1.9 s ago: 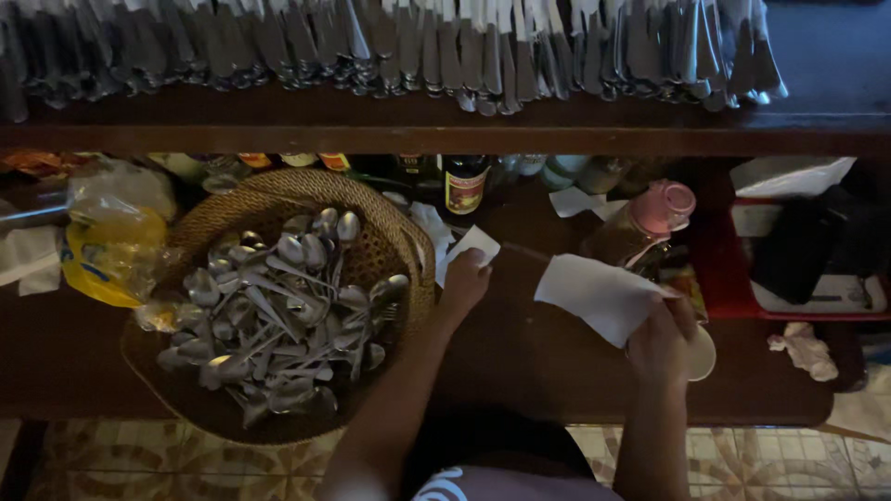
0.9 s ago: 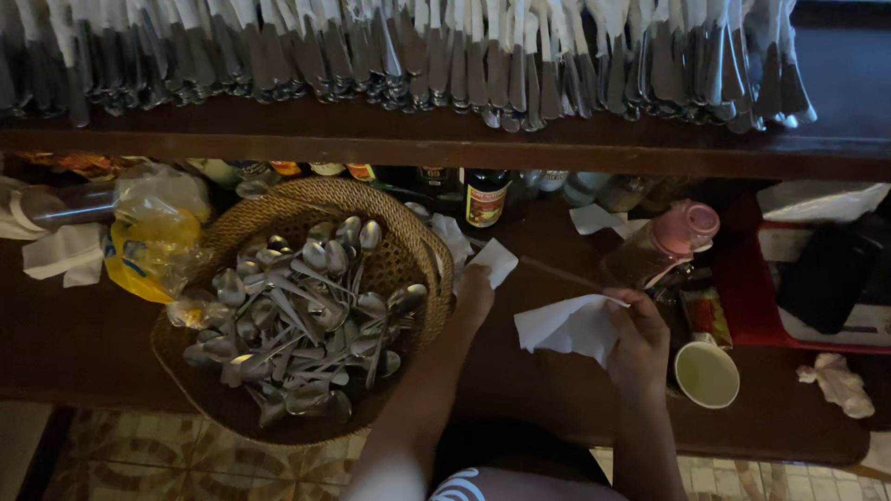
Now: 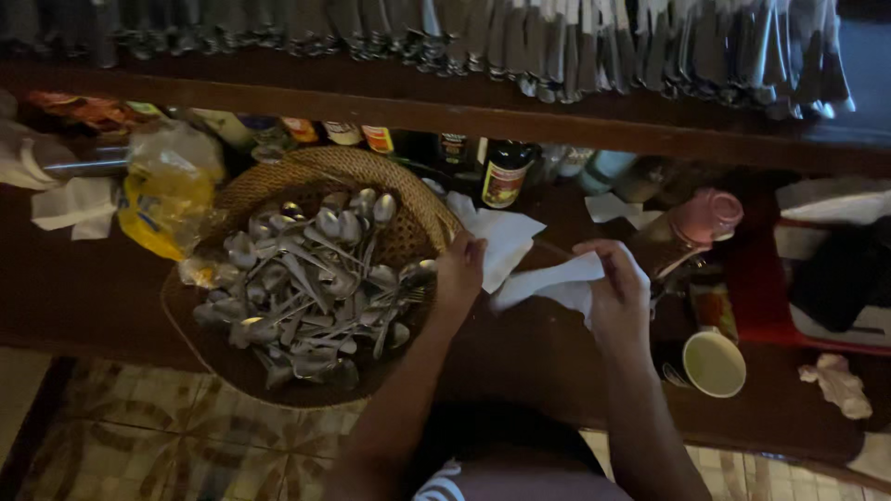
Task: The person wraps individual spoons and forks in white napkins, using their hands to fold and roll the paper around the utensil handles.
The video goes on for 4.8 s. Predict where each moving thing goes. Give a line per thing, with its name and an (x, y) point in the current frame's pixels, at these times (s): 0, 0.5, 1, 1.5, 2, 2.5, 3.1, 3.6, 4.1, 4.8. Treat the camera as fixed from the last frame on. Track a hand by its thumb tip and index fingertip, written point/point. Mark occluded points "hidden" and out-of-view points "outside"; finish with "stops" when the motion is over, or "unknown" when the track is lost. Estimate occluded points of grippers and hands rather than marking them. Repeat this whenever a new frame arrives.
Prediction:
white paper napkin: (557, 284) (419, 297) (303, 326) (199, 335) (183, 353) (89, 377) (51, 335) (189, 301) (173, 292) (205, 316)
left hand: (484, 243)/(476, 246) (400, 299)/(395, 302) (281, 309)/(306, 313) (177, 331)/(208, 317) (141, 346)/(158, 337) (22, 389)/(44, 379) (34, 352)/(53, 342) (178, 315)/(179, 300) (158, 306)/(163, 291) (183, 325)/(200, 318)
right hand: (589, 261)/(582, 249) (431, 279)/(441, 274) (284, 316)/(302, 313) (181, 312)/(204, 313) (199, 332)/(208, 320) (261, 348)/(262, 349) (338, 310)/(343, 300) (313, 331)/(311, 323) (372, 256)/(378, 247) (279, 330)/(274, 319)

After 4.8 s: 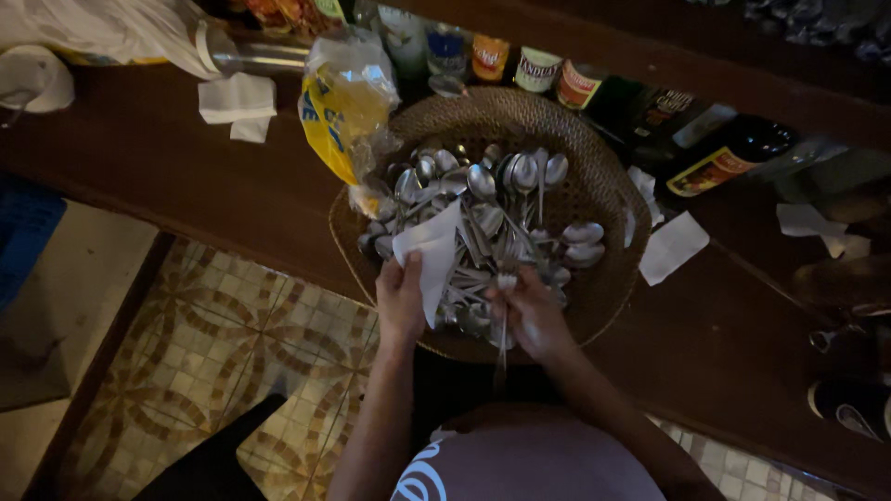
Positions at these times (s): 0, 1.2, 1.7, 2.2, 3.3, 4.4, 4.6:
white paper napkin: (432, 253) (426, 261) (444, 277) (427, 279) (429, 280) (387, 291) (385, 289)
metal fork: (503, 317) hidden hidden (461, 296) (464, 298) (395, 280) (392, 279)
left hand: (415, 258)/(423, 254) (405, 252)/(416, 247) (426, 264)/(442, 267) (407, 273)/(422, 270) (414, 282)/(428, 277) (347, 274)/(348, 274) (343, 275)/(342, 275)
right hand: (510, 287)/(504, 273) (509, 221)/(518, 213) (516, 215)/(515, 220) (470, 306)/(473, 287) (465, 301)/(469, 310) (406, 283)/(395, 277) (405, 285)/(394, 274)

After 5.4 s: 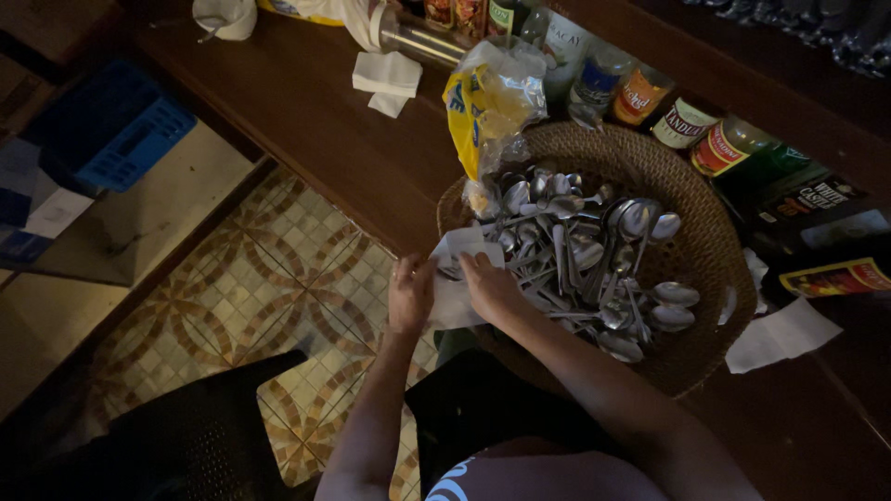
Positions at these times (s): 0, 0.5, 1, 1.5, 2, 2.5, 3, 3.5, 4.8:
white paper napkin: (457, 276) (454, 276) (461, 262) (463, 261) (471, 261) (498, 297) (467, 341) (471, 395) (594, 422)
metal fork: (462, 277) (461, 278) (481, 273) (502, 268) (525, 262) (569, 308) (533, 331) (553, 388) (691, 446)
left hand: (428, 271)/(434, 259) (414, 267)/(420, 251) (430, 269)/(431, 261) (440, 255)/(441, 260) (432, 266)/(440, 270) (450, 314)/(459, 310) (405, 369)/(424, 369) (416, 423)/(429, 416) (526, 435)/(540, 425)
right hand: (476, 285)/(464, 259) (475, 280)/(447, 262) (469, 284)/(448, 261) (473, 282)/(474, 273) (490, 308)/(490, 307) (490, 319)/(476, 304) (544, 411)/(527, 355) (457, 410)/(465, 383) (564, 429)/(566, 403)

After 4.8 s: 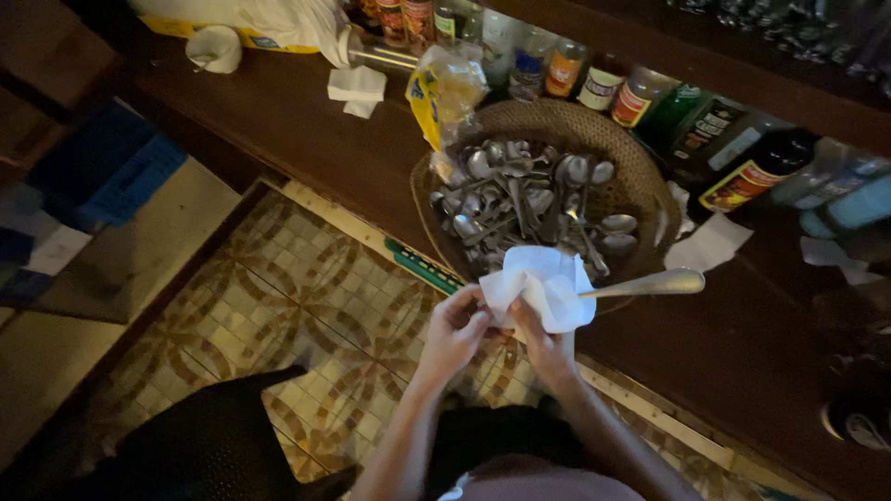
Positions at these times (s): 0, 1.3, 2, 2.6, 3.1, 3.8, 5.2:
white paper napkin: (540, 289) (580, 284) (572, 290) (575, 284) (579, 297) (583, 278) (619, 263)
metal fork: (613, 289) (645, 333) (627, 340) (623, 331) (619, 346) (602, 334) (589, 312)
left hand: (488, 309)/(499, 298) (528, 259)/(531, 204) (530, 242)/(540, 184) (533, 227)/(549, 169) (550, 242)/(575, 184) (564, 242)/(550, 229) (565, 315)/(574, 324)
right hand: (518, 301)/(518, 282) (613, 298)/(600, 256) (601, 282)/(582, 243) (655, 236)/(633, 238) (597, 284)/(570, 259) (564, 247)/(541, 198) (642, 213)/(620, 204)

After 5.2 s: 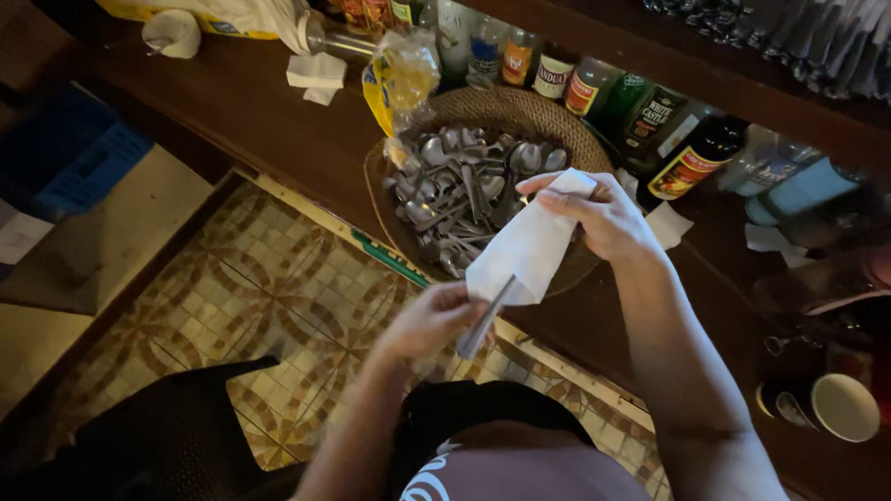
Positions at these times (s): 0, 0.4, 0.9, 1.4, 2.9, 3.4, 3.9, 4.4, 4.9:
white paper napkin: (529, 248) (551, 273) (648, 289) (686, 292) (719, 262) (716, 263) (708, 291) (630, 217) (638, 223)
metal fork: (501, 295) (519, 314) (605, 326) (643, 323) (670, 301) (693, 312) (688, 357) (660, 277) (658, 285)
left hand: (482, 299)/(494, 307) (558, 234)/(549, 221) (648, 259)/(641, 257) (694, 277)/(667, 280) (706, 272)/(695, 254) (711, 285)/(695, 281) (707, 335)/(709, 330) (652, 241)/(651, 236) (647, 260)/(655, 243)
right hand: (544, 199)/(528, 190) (560, 231)/(543, 208) (665, 254)/(648, 228) (706, 258)/(689, 238) (738, 226)/(722, 222) (750, 232)/(745, 203) (740, 255)/(713, 217) (670, 299)/(658, 289) (666, 303)/(653, 298)

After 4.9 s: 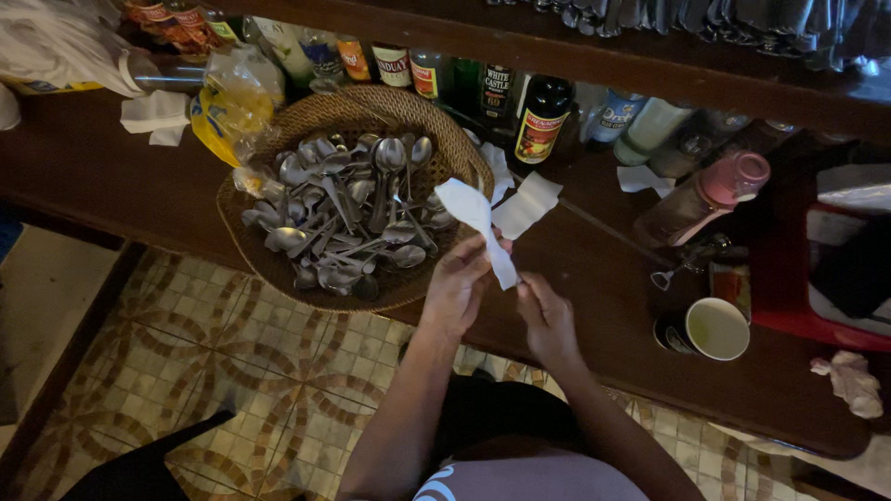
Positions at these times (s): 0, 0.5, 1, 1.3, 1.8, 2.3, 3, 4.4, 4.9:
white paper napkin: (473, 217) (458, 227) (451, 218) (435, 221) (433, 230) (441, 220) (403, 227) (412, 216) (497, 239)
metal fork: (510, 273) (498, 283) (489, 284) (487, 285) (488, 297) (488, 299) (472, 290) (479, 297) (493, 288)
left hand: (489, 253)/(496, 232) (486, 261)/(490, 251) (479, 258)/(489, 250) (471, 255)/(482, 250) (465, 250)/(479, 273) (459, 246)/(476, 274) (433, 239)/(451, 272) (441, 249)/(458, 276) (509, 278)/(509, 307)
right hand: (522, 287)/(513, 283) (517, 303)/(499, 306) (518, 306)/(494, 313) (509, 309)/(506, 297) (513, 308)/(501, 327) (510, 313)/(503, 319) (493, 317)/(501, 300) (512, 308)/(492, 313) (495, 304)/(483, 274)

